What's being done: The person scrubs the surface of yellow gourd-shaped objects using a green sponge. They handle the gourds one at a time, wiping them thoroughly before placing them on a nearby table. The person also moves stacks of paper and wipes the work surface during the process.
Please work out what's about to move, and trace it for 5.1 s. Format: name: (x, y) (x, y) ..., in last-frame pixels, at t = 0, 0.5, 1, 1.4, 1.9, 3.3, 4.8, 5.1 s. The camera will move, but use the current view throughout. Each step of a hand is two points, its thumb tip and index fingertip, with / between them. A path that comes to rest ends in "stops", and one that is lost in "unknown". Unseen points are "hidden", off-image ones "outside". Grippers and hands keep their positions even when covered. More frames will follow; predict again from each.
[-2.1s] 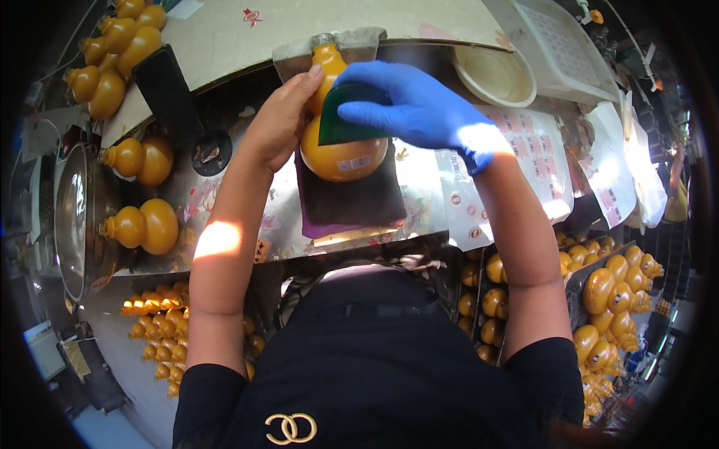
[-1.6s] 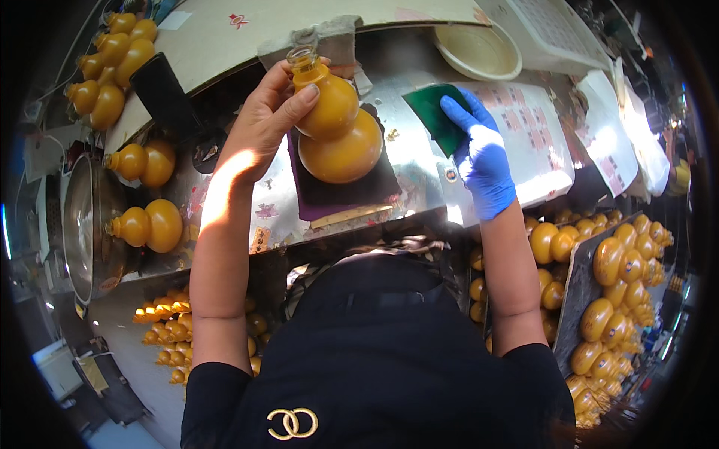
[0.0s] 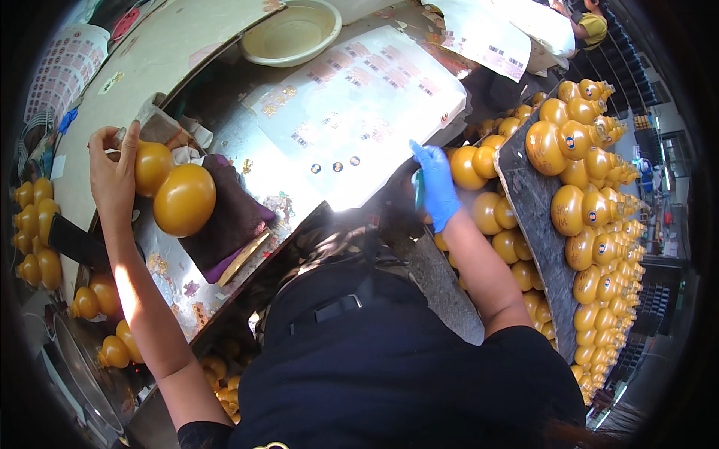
green scraper card: (419, 191) (417, 186) (414, 180) (311, 182) (254, 208) (318, 133) (269, 200) (270, 203)
clear decal with gold lettering: hidden hidden (375, 138) (236, 148) (177, 204) (193, 194) stops
left hand: (130, 129)/(120, 122) (215, 216)/(141, 182) (213, 213)/(153, 188) (214, 221)/(157, 196) (199, 222)/(153, 193) (154, 220)/(152, 195) (177, 218)/(167, 190) (177, 218)/(166, 191)
right hand: (413, 148)/(412, 155) (417, 156)/(415, 157) (382, 135)/(381, 136) (246, 143)/(248, 143) (186, 197)/(193, 187) (287, 99)/(269, 94) (197, 181)/(209, 172) (195, 181)/(206, 172)

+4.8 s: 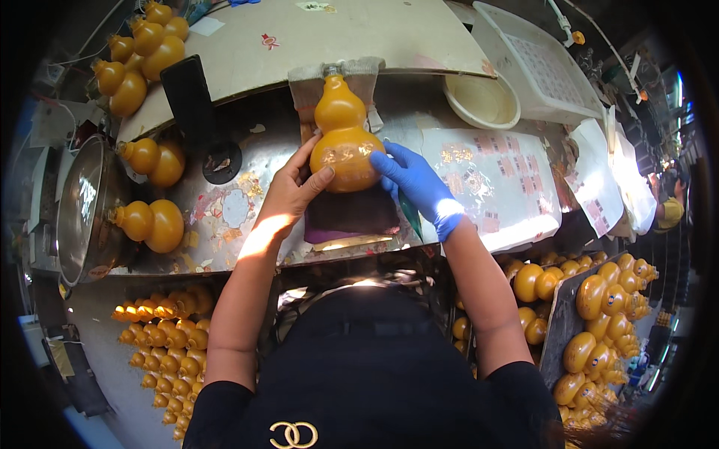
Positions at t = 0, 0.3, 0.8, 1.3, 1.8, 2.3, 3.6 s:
green scraper card: (410, 213) (411, 216) (407, 210) (408, 217) (407, 213) (416, 199) (410, 196)
right hand: (371, 155)/(368, 153) (371, 154)/(367, 151) (367, 154)/(370, 159) (364, 164)/(370, 154) (366, 159)/(369, 154) (403, 140)/(385, 150) (383, 135)/(384, 146)

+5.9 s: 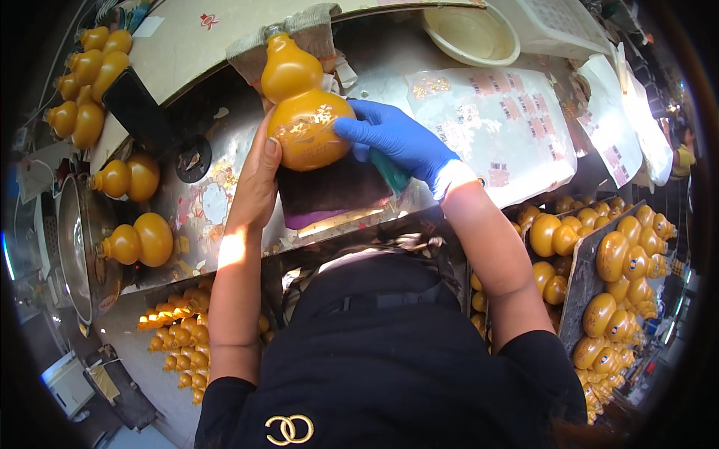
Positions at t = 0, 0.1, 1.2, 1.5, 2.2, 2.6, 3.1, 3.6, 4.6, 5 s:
green scraper card: (390, 172) (390, 170) (390, 188) (383, 194) (386, 190) (386, 179) (385, 186) (400, 183) (391, 181) (393, 184)
left hand: (267, 138)/(281, 111) (268, 138)/(281, 111) (271, 147)/(273, 108) (308, 156)/(278, 109) (307, 145)/(272, 106) (329, 147)/(254, 105) (342, 149)/(256, 102) (335, 156)/(259, 102) (293, 149)/(273, 108) (293, 152)/(277, 110)
right hand: (339, 121)/(331, 124) (336, 122)/(330, 122) (340, 132)/(342, 108) (329, 153)/(340, 102) (332, 151)/(337, 109) (331, 122)/(340, 127) (332, 133)/(338, 123) (348, 127)/(339, 119) (338, 135)/(337, 112) (337, 142)/(340, 112)

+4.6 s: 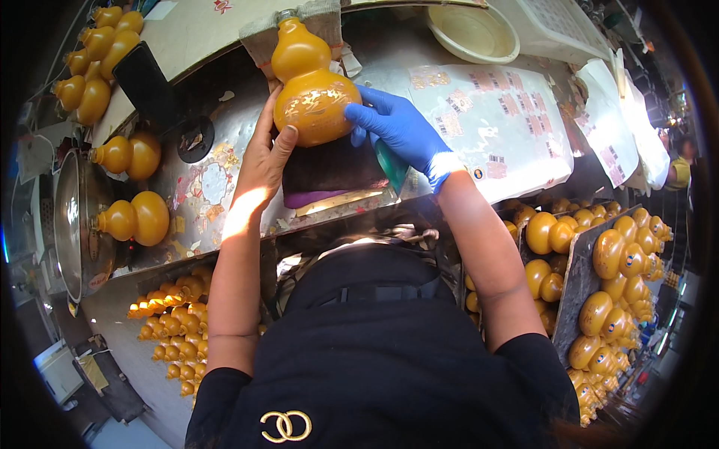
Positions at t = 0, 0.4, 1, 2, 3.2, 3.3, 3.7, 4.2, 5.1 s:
green scraper card: (392, 165) (393, 167) (385, 162) (365, 115) (398, 113) (399, 120) (423, 144) (427, 146) (386, 194)
clear decal with gold lettering: (316, 102) (317, 101) (319, 101) (318, 103) (328, 97) (324, 101) (318, 110) (317, 110) (292, 121)
left hand: (299, 126)/(280, 90) (298, 129)/(283, 92) (279, 96)/(292, 81) (281, 94)/(287, 81) (323, 75)/(321, 26) (334, 73)/(343, 43) (330, 86)/(330, 73) (329, 86)/(327, 73) (308, 141)/(275, 72)
right hand: (343, 116)/(342, 98) (342, 122)/(345, 97) (344, 87)/(341, 99) (370, 97)/(371, 82) (350, 72)/(345, 81) (357, 74)/(346, 84) (393, 98)/(375, 102) (401, 101)/(386, 109) (339, 144)/(345, 116)

